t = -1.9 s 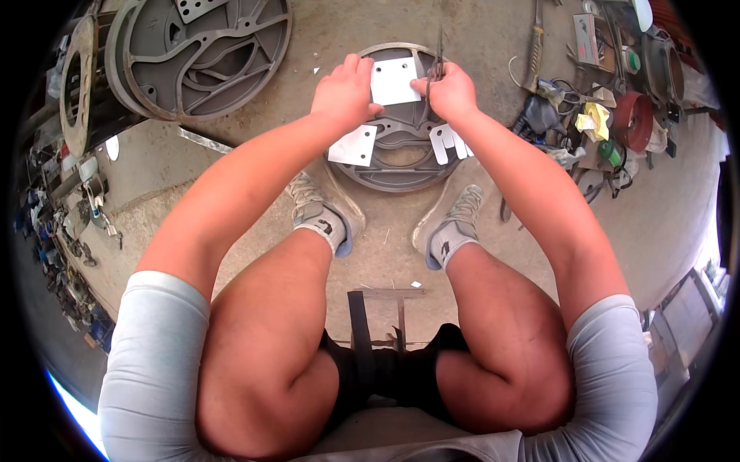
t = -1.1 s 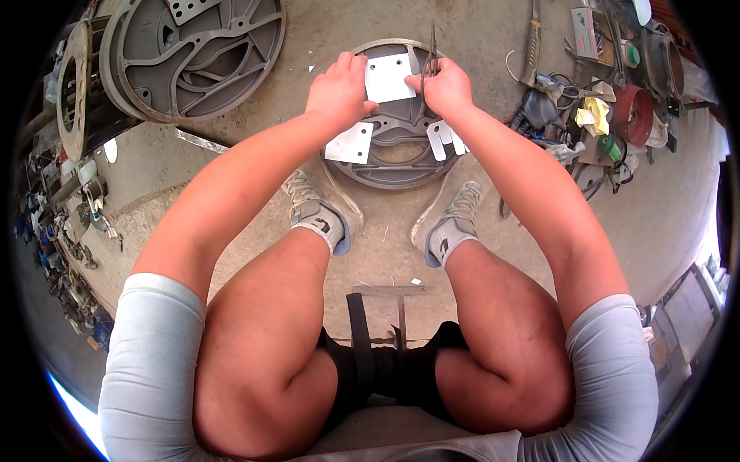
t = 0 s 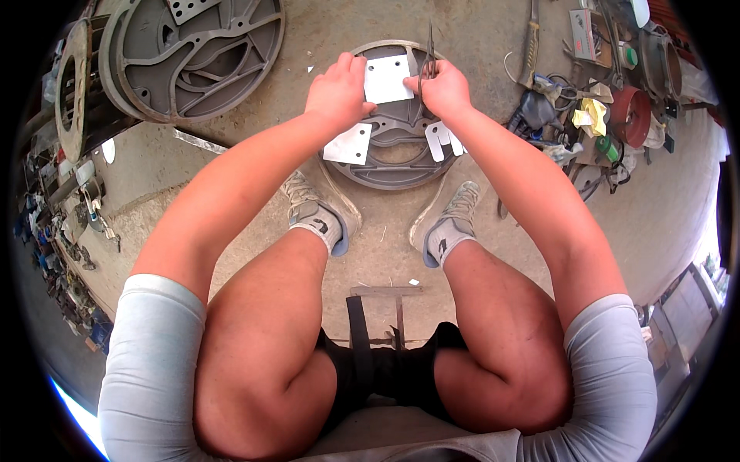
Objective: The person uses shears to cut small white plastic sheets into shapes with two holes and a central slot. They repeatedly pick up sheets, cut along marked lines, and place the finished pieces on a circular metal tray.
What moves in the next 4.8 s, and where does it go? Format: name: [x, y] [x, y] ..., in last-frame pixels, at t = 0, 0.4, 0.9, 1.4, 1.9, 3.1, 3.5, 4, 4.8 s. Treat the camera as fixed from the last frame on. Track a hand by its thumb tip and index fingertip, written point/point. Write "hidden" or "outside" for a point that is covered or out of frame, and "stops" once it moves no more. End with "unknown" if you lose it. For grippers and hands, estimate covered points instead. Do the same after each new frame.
white square plastic sheet with two holes: [388, 80] [388, 76] [403, 91] outside hidden hidden hidden hidden outside
dark metal shears: [429, 62] [426, 60] [457, 80] hidden hidden outside outside outside outside
left hand: [369, 105]/[361, 60] [368, 103]/[361, 61] [387, 127]/[372, 71] outside unknown
right hand: [405, 83]/[423, 78] [405, 80]/[423, 75] [426, 93]/[436, 83] outside unknown

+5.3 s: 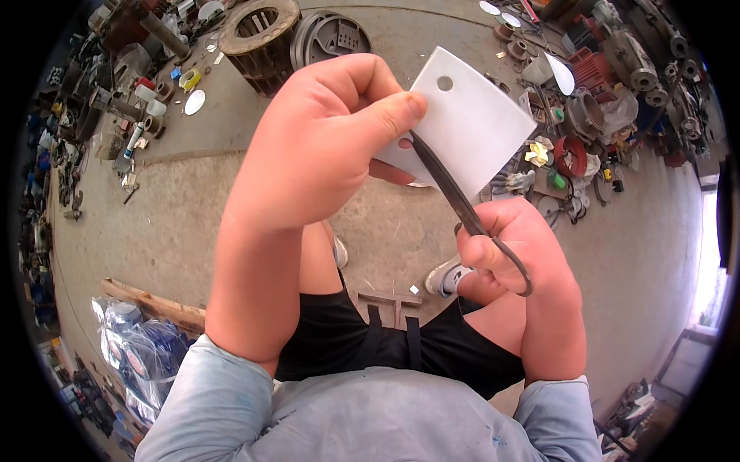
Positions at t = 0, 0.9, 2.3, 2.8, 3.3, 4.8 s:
white square plastic sheet with two holes: [461, 126] [488, 108] [450, 147] [466, 120] [476, 129] [400, 183]
dark metal shears: [467, 214] [465, 189] [483, 202] [475, 183] [496, 197] [480, 224]
left hand: [422, 91]/[402, 118] [397, 67]/[428, 88] [417, 76]/[420, 100] [409, 81]/[439, 84] [438, 88]/[463, 94] [406, 152]/[409, 157]
right hand: [459, 247]/[477, 258] [469, 223]/[448, 245] [485, 240]/[475, 250] [480, 217]/[446, 241] [536, 236]/[468, 261] [487, 260]/[486, 267]

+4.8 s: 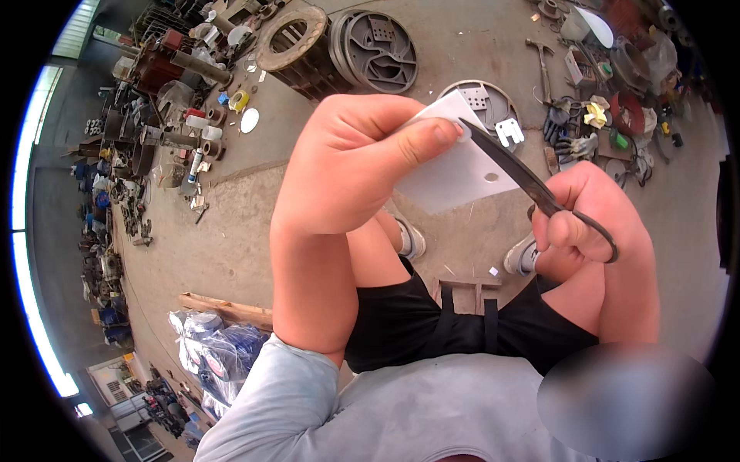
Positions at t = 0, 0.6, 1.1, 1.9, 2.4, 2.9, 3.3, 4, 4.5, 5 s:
white square plastic sheet with two holes: [452, 162] [449, 175] [441, 194] [517, 120] [568, 238] [504, 48] [478, 78] [473, 106] stops
dark metal shears: [540, 194] [544, 202] [543, 207] [618, 165] [694, 217] [556, 10] [500, 58] [487, 90] stops
left hand: [450, 131]/[457, 136] [454, 148]/[458, 152] [441, 163]/[445, 174] [476, 118]/[479, 112] [555, 223]/[558, 194] [505, 20]/[497, 27] [475, 63]/[472, 69] [465, 120]/[464, 102] stops
right hand: [549, 230]/[554, 239] [550, 235]/[558, 241] [546, 245]/[570, 236] [543, 173]/[566, 163] [623, 223]/[657, 192] [522, 29]/[530, 19] [484, 66]/[489, 66] [478, 97]/[487, 98] [484, 101]/[496, 98] [483, 102]/[497, 99]

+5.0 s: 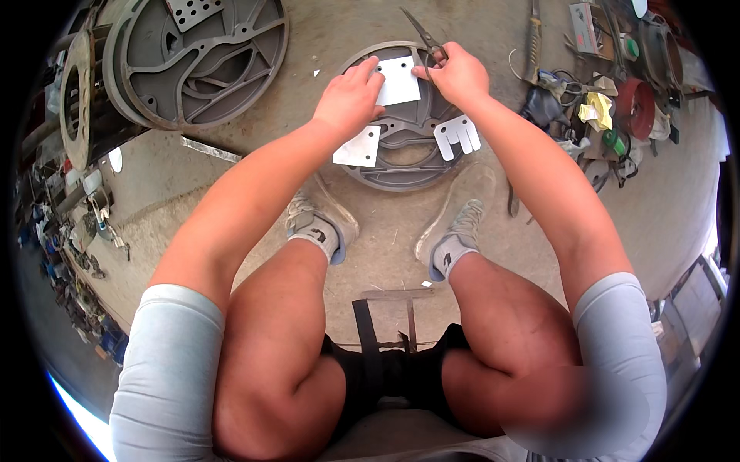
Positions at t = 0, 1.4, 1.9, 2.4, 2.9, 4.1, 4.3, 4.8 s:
dark metal shears: [432, 46] [432, 46] [432, 45] [431, 45] [432, 46] [444, 55] [488, 106] [470, 97]
left hand: [378, 109]/[379, 80] [375, 109]/[379, 83] [375, 107]/[379, 83] [375, 108]/[379, 84] [376, 107]/[379, 82] [376, 93]/[401, 75] [376, 92]/[403, 73] [381, 82]/[409, 72]
right hand: [415, 72]/[441, 61] [415, 71]/[443, 61] [415, 72]/[442, 60] [415, 72]/[441, 60] [415, 72]/[441, 59] [427, 69]/[454, 75] [467, 111]/[497, 119] [455, 111]/[487, 107]

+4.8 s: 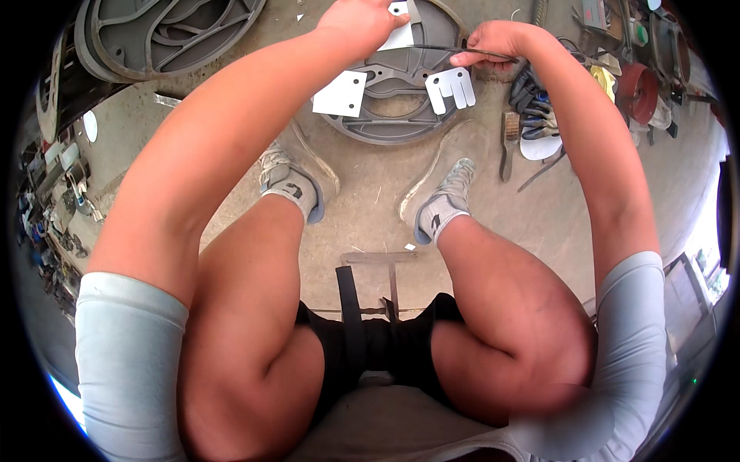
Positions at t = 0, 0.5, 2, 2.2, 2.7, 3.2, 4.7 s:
dark metal shears: [468, 51] [456, 42] [439, 54] [438, 53] [433, 54] [429, 53] [413, 93]
left hand: [372, 28]/[403, 20] [376, 38]/[389, 27] [371, 35]/[404, 21] [367, 36]/[405, 21] [371, 30]/[404, 20] [370, 33]/[402, 20] [374, 51]/[394, 10]
right hand: [451, 63]/[485, 64] [445, 60]/[488, 56] [426, 66]/[463, 61] [426, 67]/[464, 63] [418, 67]/[450, 63] [415, 67]/[445, 65] [402, 88]/[403, 124]

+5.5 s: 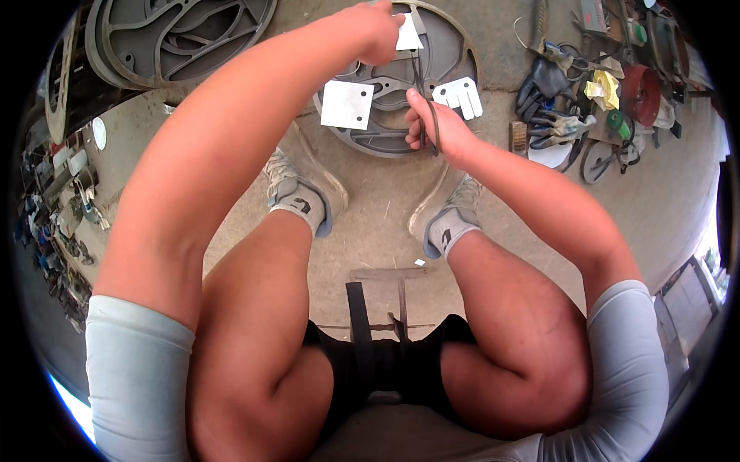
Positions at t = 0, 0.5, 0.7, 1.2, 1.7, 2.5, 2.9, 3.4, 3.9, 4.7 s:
dark metal shears: [421, 88] [418, 86] [417, 87] [418, 87] [418, 85] [417, 89] [418, 89] [410, 81] [404, 79] [404, 84]
left hand: [387, 53]/[398, 17] [387, 51]/[398, 17] [385, 51]/[398, 18] [380, 50]/[394, 23] [380, 53]/[393, 24] [379, 61]/[398, 22] [376, 59]/[394, 26] [377, 48]/[392, 21] [374, 44]/[392, 22] [372, 51]/[393, 22]
right hand: [410, 89]/[407, 123] [407, 85]/[405, 123] [407, 85]/[407, 121] [406, 84]/[409, 121] [407, 82]/[409, 120] [404, 90]/[413, 127] [405, 90]/[414, 126] [398, 82]/[399, 118] [390, 80]/[394, 116] [389, 84]/[396, 119]

